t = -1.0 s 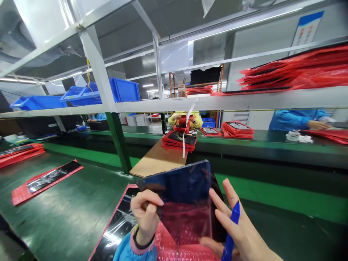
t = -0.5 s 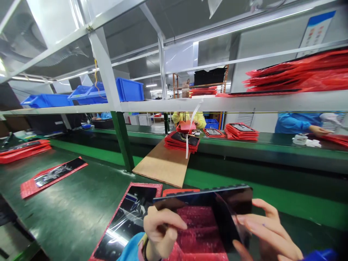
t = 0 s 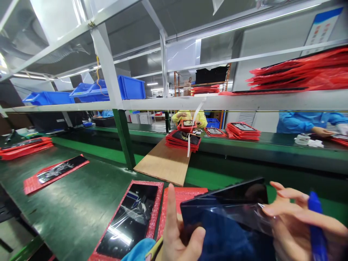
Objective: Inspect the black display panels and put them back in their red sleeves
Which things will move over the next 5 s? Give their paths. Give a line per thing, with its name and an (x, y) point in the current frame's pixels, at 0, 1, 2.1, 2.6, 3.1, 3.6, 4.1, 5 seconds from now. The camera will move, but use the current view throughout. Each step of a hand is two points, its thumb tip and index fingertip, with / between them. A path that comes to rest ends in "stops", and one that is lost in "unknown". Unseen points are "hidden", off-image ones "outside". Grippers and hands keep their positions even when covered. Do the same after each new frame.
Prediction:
black display panel: (228, 226) (223, 219) (227, 238) (232, 229) (232, 232) (229, 243) (184, 248) (188, 252)
blue pen: (318, 228) (268, 203) (271, 197) (278, 198) (280, 198) (266, 199) (253, 216) (262, 228)
left hand: (195, 223)/(161, 187) (206, 227)/(193, 182) (183, 179)/(183, 167) (210, 218)/(186, 166) (194, 243)/(190, 171) (210, 225)/(181, 170) (170, 213)/(169, 199) (169, 227)/(162, 221)
right hand: (263, 211)/(293, 220) (233, 184)/(243, 178) (242, 185)/(249, 178) (243, 183)/(252, 173) (248, 184)/(257, 175) (234, 186)/(247, 170) (237, 209)/(235, 204) (246, 211)/(244, 206)

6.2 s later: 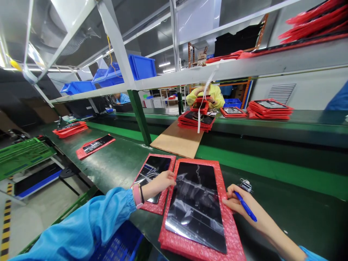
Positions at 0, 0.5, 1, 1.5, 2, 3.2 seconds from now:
black display panel: (196, 202) (203, 209) (223, 214) (173, 180) (152, 181) (150, 171)
black display panel: hidden (182, 176) (182, 176) (182, 176) (182, 176) (199, 199)
red bubble-wrap sleeve: (224, 210) (234, 215) (189, 219) (168, 215) (147, 206) (136, 189)
blue pen: (245, 206) (257, 216) (275, 214) (221, 182) (269, 206) (237, 206)
left hand: (177, 185)/(177, 178) (182, 204)/(181, 197) (189, 188)/(190, 185) (165, 170)/(169, 157) (147, 173)/(151, 162) (180, 183)/(179, 176)
right hand: (222, 198)/(231, 199) (236, 207)/(241, 208) (240, 196)/(245, 190) (206, 174)/(209, 174) (248, 190)/(239, 190) (209, 200)/(222, 212)

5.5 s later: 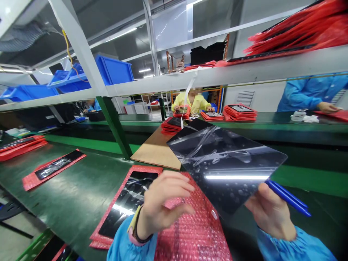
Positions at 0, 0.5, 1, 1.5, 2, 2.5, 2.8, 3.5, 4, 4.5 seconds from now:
black display panel: (223, 165) (222, 168) (190, 164) (168, 158) (175, 166) (178, 172) (188, 181) (194, 186) (202, 195) (207, 196)
blue pen: (288, 198) (291, 208) (258, 196) (233, 211) (273, 219) (284, 218) (280, 209) (279, 216) (279, 220) (266, 226)
left hand: (196, 210)/(196, 198) (174, 165)/(177, 169) (153, 159)/(152, 157) (138, 164)/(140, 163) (137, 160)/(139, 159) (141, 157)/(142, 159) (148, 158)/(149, 160) (152, 160)/(158, 165) (159, 167)/(166, 172) (166, 173)/(173, 178)
right hand: (254, 178)/(244, 169) (249, 185)/(239, 165) (222, 173)/(212, 159) (197, 195)/(199, 172) (218, 189)/(220, 189) (226, 189)/(220, 190) (227, 180)/(221, 196) (224, 183)/(227, 201) (226, 184)/(214, 174) (215, 195)/(217, 175)

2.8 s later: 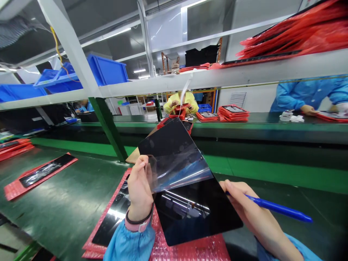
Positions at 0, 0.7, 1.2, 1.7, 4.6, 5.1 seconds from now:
black display panel: (186, 183) (193, 189) (204, 197) (211, 197) (208, 219) (216, 227)
blue pen: (275, 207) (274, 214) (274, 218) (262, 224) hidden (269, 184)
left hand: (144, 161)/(145, 163) (149, 163)/(155, 168) (156, 170)/(163, 175) (163, 176)/(170, 181) (175, 170)/(179, 153) (193, 191)/(174, 155)
right hand: (223, 181)/(218, 197) (220, 184)/(224, 202) (223, 185)/(211, 175) (213, 196)/(214, 176) unknown

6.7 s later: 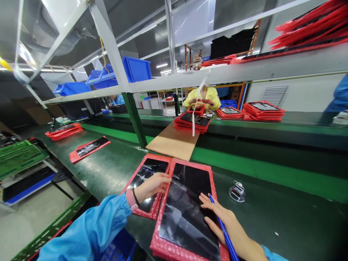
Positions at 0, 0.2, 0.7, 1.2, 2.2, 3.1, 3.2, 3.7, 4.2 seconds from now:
black display panel: (189, 207) (191, 205) (149, 181) (141, 174) stops
black display panel: hidden hidden (191, 207) (191, 207) (190, 205) (200, 168) (200, 167) (194, 156) (216, 163)
red bubble-wrap sleeve: (182, 250) (180, 248) (142, 210) (127, 196) stops
blue pen: (224, 231) (227, 231) (254, 225) (234, 224) (228, 208) (265, 188) (266, 188) (250, 175) (260, 179)
left hand: (175, 180)/(171, 180) (183, 185)/(183, 175) (145, 171)/(150, 162) (142, 164)/(143, 157) (177, 180)/(175, 173) (184, 152)/(185, 150) (185, 151)/(185, 149) (184, 149)/(186, 150) (206, 186)/(220, 180)
right hand: (207, 218)/(199, 208) (208, 218)/(201, 208) (228, 202)/(218, 196) (205, 206)/(208, 212) (201, 199)/(212, 213) (228, 169)/(224, 167) (225, 168)/(226, 171) (224, 158)/(226, 149) (240, 167)/(221, 162)

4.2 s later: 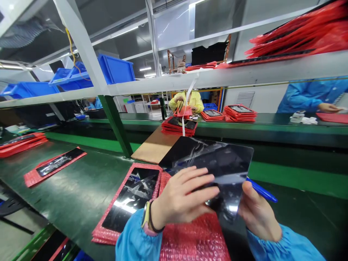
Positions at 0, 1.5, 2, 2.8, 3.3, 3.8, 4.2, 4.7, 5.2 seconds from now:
black display panel: (212, 174) (182, 172) (183, 181) (194, 194) (204, 199) (220, 204) (224, 202) (215, 200) (220, 208)
blue pen: (262, 191) (266, 215) (264, 207) (235, 202) (285, 213) (299, 198) (281, 184) (262, 176) (269, 176)
left hand: (205, 203)/(220, 195) (138, 155)/(139, 153) (141, 156)/(141, 159) (158, 171)/(165, 163) (179, 189)/(184, 185) (193, 215)/(167, 176) (196, 233)/(166, 181) (177, 184)/(176, 155) (176, 168)/(172, 150)
right hand: (241, 179)/(217, 172) (217, 193)/(212, 186) (219, 188)/(213, 198) (208, 200)/(241, 162) (241, 202)/(250, 205) (252, 188)/(283, 197) (245, 179)/(271, 180) (233, 167)/(244, 165) (247, 170)/(257, 164)

